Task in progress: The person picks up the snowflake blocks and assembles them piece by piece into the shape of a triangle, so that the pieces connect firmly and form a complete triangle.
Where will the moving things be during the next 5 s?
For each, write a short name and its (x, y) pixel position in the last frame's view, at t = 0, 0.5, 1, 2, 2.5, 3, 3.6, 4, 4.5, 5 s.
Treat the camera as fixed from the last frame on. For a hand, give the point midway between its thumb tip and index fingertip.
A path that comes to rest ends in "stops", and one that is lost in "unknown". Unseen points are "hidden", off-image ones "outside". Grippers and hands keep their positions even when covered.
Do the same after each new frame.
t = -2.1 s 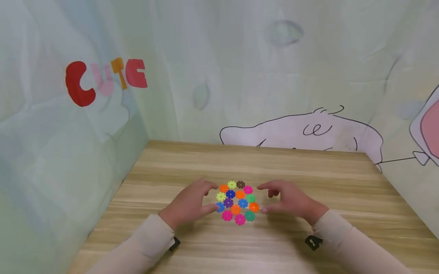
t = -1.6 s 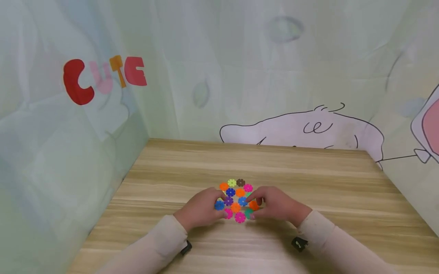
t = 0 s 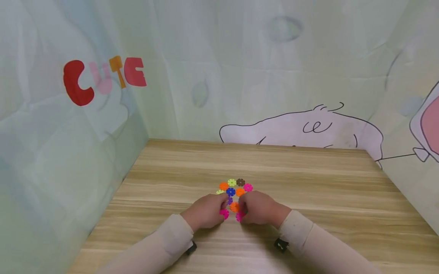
pink snowflake block: (224, 214) (227, 195) (232, 182) (234, 188) (234, 190) (238, 188) (232, 183) (230, 184) (229, 182) (226, 180)
pink snowflake block: (239, 216) (243, 209) (251, 184) (247, 189) (245, 191) (248, 189) (242, 183) (241, 183) (240, 182) (238, 179)
left hand: (215, 212) (219, 194) (223, 182) (225, 190) (227, 192) (230, 189) (226, 185) (223, 186) (222, 184) (219, 181)
right hand: (234, 216) (234, 208) (241, 183) (237, 189) (236, 191) (238, 188) (241, 192) (242, 210) (244, 216) (244, 217)

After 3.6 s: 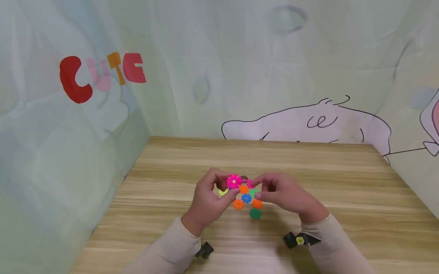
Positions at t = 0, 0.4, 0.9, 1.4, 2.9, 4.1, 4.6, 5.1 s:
pink snowflake block: (234, 181) (233, 182) (231, 180) (229, 178) (232, 181) (228, 186) (223, 189) (221, 188)
pink snowflake block: (245, 181) (244, 181) (242, 179) (240, 177) (243, 181) (238, 185) (233, 187) (231, 186)
teal snowflake block: (255, 213) (255, 213) (255, 215) (255, 216) (253, 182) (247, 186) (242, 185) (240, 184)
right hand: (244, 190) (245, 208) (247, 214) (247, 215) (244, 179) (240, 179) (243, 178) (248, 195)

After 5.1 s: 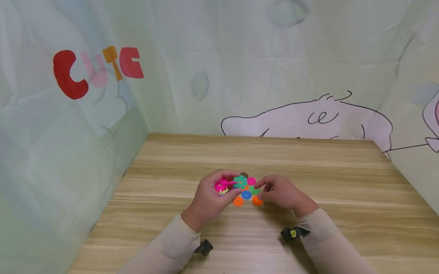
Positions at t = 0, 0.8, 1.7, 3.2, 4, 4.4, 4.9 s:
orange snowflake block: (257, 200) (260, 204) (252, 179) (251, 183) (248, 180) stops
light green snowflake block: (254, 190) (254, 190) (254, 190) (254, 190) (254, 190) (257, 195) (260, 199)
right hand: (248, 192) (253, 203) (243, 179) (242, 185) (246, 191) (248, 195) (253, 199)

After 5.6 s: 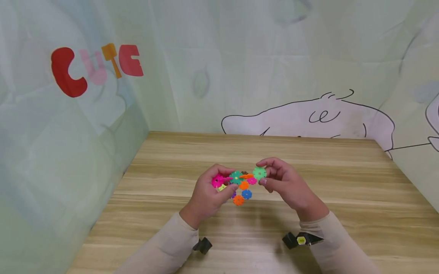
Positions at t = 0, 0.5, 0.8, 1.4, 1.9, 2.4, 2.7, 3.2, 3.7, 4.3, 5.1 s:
pink snowflake block: (217, 181) (218, 182) (220, 183) (220, 183) (210, 171) (214, 158) (217, 158) (219, 158) (222, 160) (225, 161) (236, 172)
pink snowflake block: (227, 179) (228, 180) (228, 182) (228, 181) (225, 175) (221, 170) (219, 166) (220, 167) (223, 169) (224, 171) (234, 181)
teal snowflake block: (236, 177) (237, 178) (237, 180) (237, 180) (230, 174) (225, 174) (223, 177) (222, 180) (224, 181) (227, 183) (233, 193)
orange snowflake block: (246, 176) (247, 177) (248, 179) (248, 180) (238, 176) (228, 183) (219, 188) hidden hidden hidden hidden
light green snowflake block: (259, 174) (258, 176) (259, 177) (258, 178) (248, 179) (230, 194) (222, 196) (221, 197) (222, 199) (221, 201) (224, 208)
blue snowflake block: (246, 194) (246, 194) (246, 194) (246, 194) (246, 194) (246, 194) (246, 194) (246, 194) (250, 201) (252, 197) (249, 176)
left hand: (228, 179) (229, 179) (229, 181) (230, 181) (213, 164) (209, 160) (211, 157) (212, 158) (215, 160) (218, 162) (228, 172)
right hand: (250, 173) (248, 175) (248, 176) (247, 178) (241, 179) (232, 189) (239, 185) (239, 196) (242, 202) (242, 196) (239, 176)

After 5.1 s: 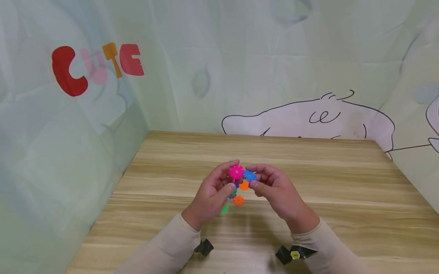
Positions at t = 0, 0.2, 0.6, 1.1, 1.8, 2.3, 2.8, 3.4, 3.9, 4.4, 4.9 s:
pink snowflake block: (237, 172) (238, 173) (238, 173) (234, 170) (226, 163) (221, 161) (222, 162) (222, 162) (223, 163) (226, 165) (229, 167)
pink snowflake block: (235, 181) (235, 182) (235, 183) (233, 180) (226, 172) (222, 171) (222, 171) (222, 171) (223, 172) (225, 173) hidden
teal snowflake block: (233, 193) (234, 194) hidden hidden hidden (225, 183) (225, 183) (225, 183) (227, 183) (227, 186) (226, 189)
blue snowflake block: (250, 176) (249, 177) (249, 178) (245, 174) (237, 164) (233, 162) (233, 163) (234, 163) (234, 164) (236, 166) (239, 168)
orange snowflake block: (238, 200) (238, 200) (238, 200) (238, 200) (238, 200) (238, 200) (240, 205) (242, 203) (247, 165) stops
left hand: (229, 172) (230, 173) (231, 174) (228, 171) (219, 163) (215, 163) (215, 163) (215, 163) (217, 163) (218, 165) (223, 167)
right hand: (240, 176) (239, 177) (238, 177) (235, 175) (233, 178) (229, 199) (233, 206) (234, 201) (239, 164) stops

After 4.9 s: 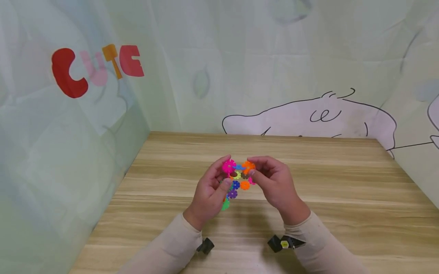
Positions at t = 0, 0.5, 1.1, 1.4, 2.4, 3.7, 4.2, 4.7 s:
pink snowflake block: (229, 167) (220, 172) (217, 172) (217, 173) (217, 174) (219, 179) stops
light green snowflake block: (226, 204) (221, 210) stops
blue snowflake block: (239, 167) (229, 172) (227, 172) (228, 173) (227, 173) (228, 178) stops
orange snowflake block: (248, 167) (240, 171) (236, 170) (237, 170) (236, 171) (238, 175) stops
pink snowflake block: (252, 181) (252, 181) (252, 181) (252, 179) (258, 189) (250, 175) stops
left hand: (223, 167) (217, 168) (214, 168) (214, 170) (216, 168) (224, 175) stops
right hand: (240, 165) (233, 168) (244, 180) (244, 181) (247, 190) (239, 175) stops

